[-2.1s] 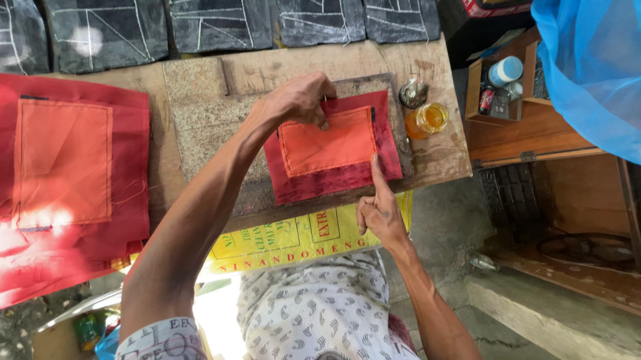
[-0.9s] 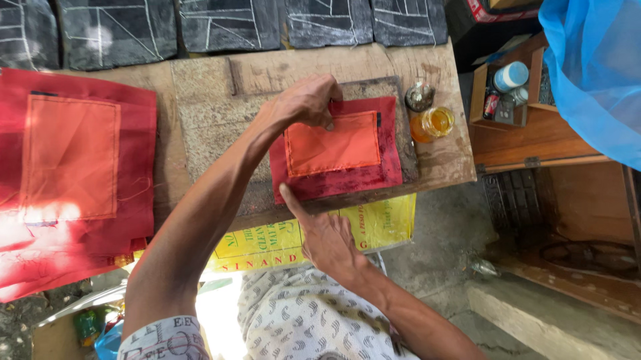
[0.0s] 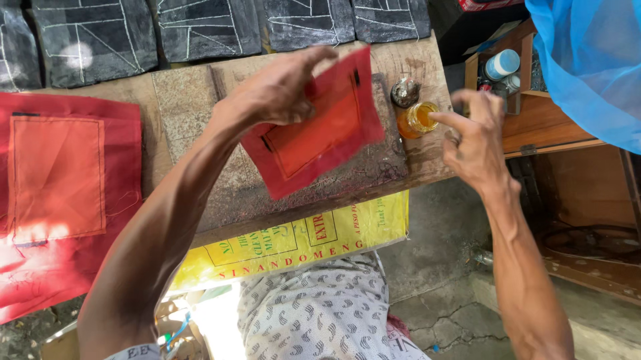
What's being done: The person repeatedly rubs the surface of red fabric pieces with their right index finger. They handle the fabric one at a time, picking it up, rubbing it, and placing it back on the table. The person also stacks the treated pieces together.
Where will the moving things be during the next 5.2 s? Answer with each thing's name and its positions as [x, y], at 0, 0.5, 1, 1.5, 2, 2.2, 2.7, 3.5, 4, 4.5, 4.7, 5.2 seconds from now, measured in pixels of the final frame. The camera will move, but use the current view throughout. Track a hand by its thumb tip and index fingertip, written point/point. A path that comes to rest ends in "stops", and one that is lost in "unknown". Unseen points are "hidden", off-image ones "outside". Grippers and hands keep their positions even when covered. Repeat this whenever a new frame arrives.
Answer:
red fabric piece with orange patch: [316, 126] [352, 95] [334, 125] [335, 125] [336, 131] [333, 131] [336, 130] [336, 135] [337, 127] [352, 104] [349, 119] [324, 156]
left hand: [299, 103]/[327, 78] [333, 134]/[324, 79] [320, 167]/[309, 110] [320, 168]/[309, 108] [310, 157]/[312, 115] [310, 156]/[310, 114] [312, 160]/[310, 116] [318, 138]/[307, 101] [325, 88]/[320, 49] [314, 89]/[324, 77] [294, 121]/[297, 104] [292, 169]/[289, 160]
right hand: [456, 136]/[435, 120] [456, 148]/[442, 120] [464, 166]/[451, 149] [354, 225]/[370, 173] [345, 226]/[346, 174] [333, 238]/[317, 187] [340, 239]/[335, 183] [400, 223]/[387, 169] [436, 162]/[414, 158] [453, 121]/[433, 109] [452, 131]/[442, 115] [502, 143]/[538, 96]

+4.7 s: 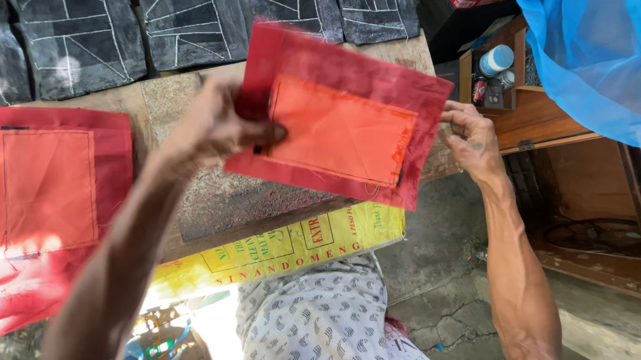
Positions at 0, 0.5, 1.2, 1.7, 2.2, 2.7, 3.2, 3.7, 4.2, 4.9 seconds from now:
red fabric piece with orange patch: [340, 125] [318, 161] [314, 163] [313, 162] [311, 162] [310, 166] [309, 165] [311, 168] [313, 154] [324, 159]
left hand: [285, 129]/[288, 111] [286, 174]/[283, 165] [276, 175]/[272, 152] [273, 179]/[271, 155] [271, 176]/[267, 152] [269, 176]/[262, 151] [266, 174]/[259, 150] [266, 175]/[259, 148] [278, 150]/[266, 109] [334, 141]/[346, 129]
right hand: [447, 133]/[437, 117] [496, 146]/[531, 98] [357, 235]/[367, 183] [310, 250]/[297, 203] [307, 253]/[289, 206] [344, 233]/[347, 185] [309, 250]/[280, 203] [308, 251]/[276, 209] [397, 221]/[377, 173] [470, 164]/[485, 125]

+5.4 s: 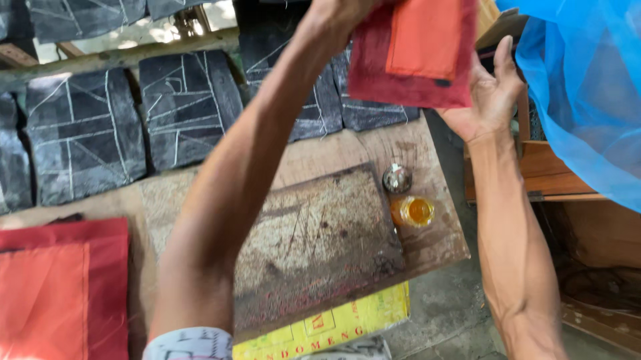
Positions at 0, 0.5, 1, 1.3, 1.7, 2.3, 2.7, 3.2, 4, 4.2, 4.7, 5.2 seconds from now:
red fabric piece with orange patch: [419, 38] [383, 90] [388, 74] [373, 77] stops
red fabric piece with orange patch: [36, 305] [36, 305] [36, 305] [36, 305] [36, 305] [41, 326] outside [268, 234] [313, 280] [370, 288] [300, 210] [340, 204]
right hand: [509, 50]/[451, 35] [410, 110]/[443, 76] [419, 102]/[453, 73] [450, 91]/[482, 65] [441, 186]/[469, 152] [282, 291]/[284, 245] [227, 350]/[244, 255] [290, 262]/[318, 204] [346, 302]/[319, 204] [376, 279]/[371, 186] [441, 221]/[418, 200] [440, 232]/[423, 204]

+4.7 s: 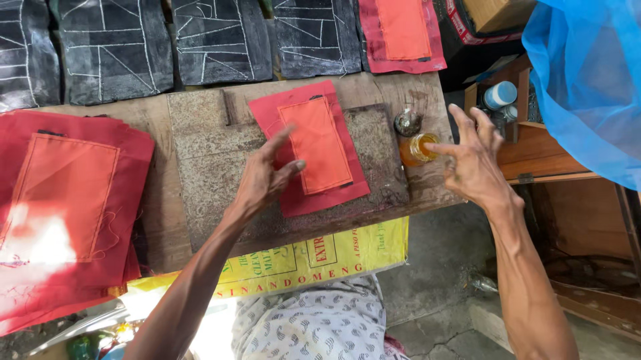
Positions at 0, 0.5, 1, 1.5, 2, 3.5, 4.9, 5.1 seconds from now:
red fabric piece with orange patch: [314, 146] [358, 137] [342, 151] [342, 150] [343, 151] [348, 150] stops
left hand: [301, 165]/[288, 124] [361, 179]/[358, 126] [332, 199]/[328, 142] [326, 196]/[327, 140] [320, 170]/[314, 127] [320, 171]/[316, 128] [333, 105]/[344, 102] [322, 101]/[345, 109]
right hand: [449, 170]/[429, 149] [448, 179]/[434, 150] [457, 203]/[454, 182] [378, 245]/[390, 194] [351, 245]/[357, 196] [344, 250]/[332, 202] [393, 240]/[391, 188] [409, 231]/[384, 202]

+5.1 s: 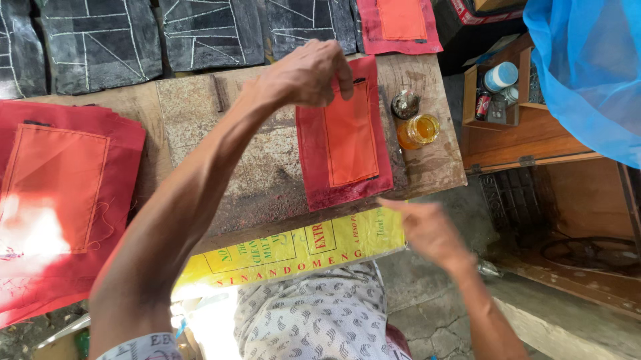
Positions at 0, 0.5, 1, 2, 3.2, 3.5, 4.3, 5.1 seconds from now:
red fabric piece with orange patch: [348, 133] [335, 139] [326, 158] [312, 156] [317, 160] [314, 159] [314, 156] [320, 162]
left hand: [318, 84]/[342, 92] [309, 127]/[352, 109] [298, 181]/[282, 141] [281, 191]/[266, 154] [266, 174]/[265, 159] [261, 159]/[255, 141] [300, 141]/[303, 106] [298, 140]/[316, 121]
right hand: [411, 217]/[385, 188] [442, 154]/[423, 132] [450, 163]/[439, 129] [361, 233]/[371, 182] [311, 245]/[300, 187] [297, 252]/[270, 199] [381, 222]/[356, 176] [463, 143]/[442, 134]

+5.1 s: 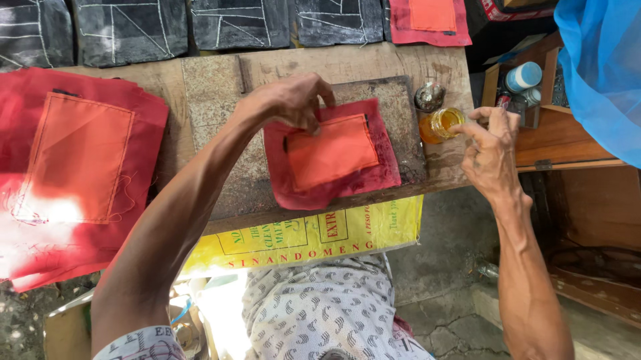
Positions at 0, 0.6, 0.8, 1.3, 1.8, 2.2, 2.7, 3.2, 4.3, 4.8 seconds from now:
red fabric piece with orange patch: [332, 152] [327, 145] [328, 146] [325, 148] [323, 148] [325, 147] [323, 147] [320, 148] [387, 82] [348, 128]
left hand: [312, 127]/[330, 110] [305, 121]/[318, 107] [306, 120]/[318, 108] [314, 117]/[331, 105] [310, 119]/[326, 124] [309, 119]/[327, 123] [309, 119]/[328, 124] [312, 124]/[327, 125] [358, 106]/[391, 51] [331, 151]/[326, 107]
right hand: [479, 143]/[458, 131] [310, 249]/[304, 192] [299, 243]/[277, 192] [311, 237]/[287, 194] [367, 207]/[355, 161] [371, 203]/[370, 156] [336, 222]/[318, 170] [303, 227]/[284, 177] [466, 134]/[450, 110] [476, 158]/[457, 131]

